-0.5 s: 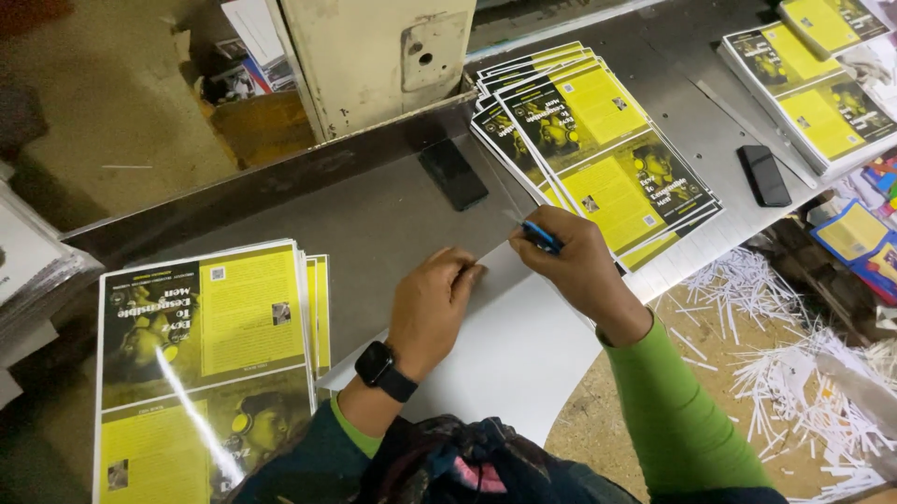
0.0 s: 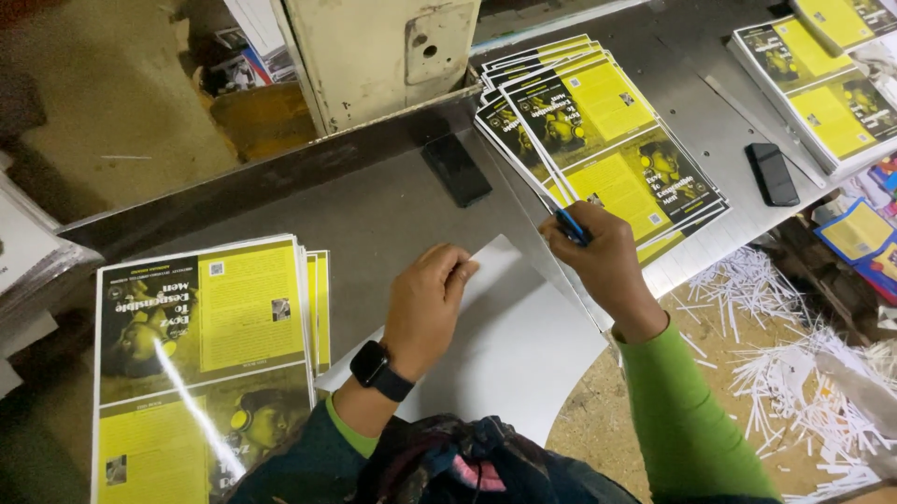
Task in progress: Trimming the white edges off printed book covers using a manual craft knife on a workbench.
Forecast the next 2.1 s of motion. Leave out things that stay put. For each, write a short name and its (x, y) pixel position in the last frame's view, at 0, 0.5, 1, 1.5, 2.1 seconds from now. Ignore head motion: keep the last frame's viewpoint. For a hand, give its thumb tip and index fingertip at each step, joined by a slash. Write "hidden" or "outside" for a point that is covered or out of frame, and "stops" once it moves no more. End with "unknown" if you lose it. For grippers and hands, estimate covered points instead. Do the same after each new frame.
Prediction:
blue craft knife: (568, 224) (560, 248) (618, 244) (712, 332) (455, 265)
book cover sheet with blank white back: (498, 343) (499, 344) (473, 334) (465, 344) (448, 341)
left hand: (475, 262)/(470, 268) (480, 261)/(473, 268) (435, 246)/(432, 248) (416, 273)/(409, 248) (406, 296)/(412, 262)
right hand: (542, 232)/(542, 226) (531, 252)/(531, 250) (598, 256)/(606, 253) (701, 352)/(711, 328) (461, 272)/(448, 252)

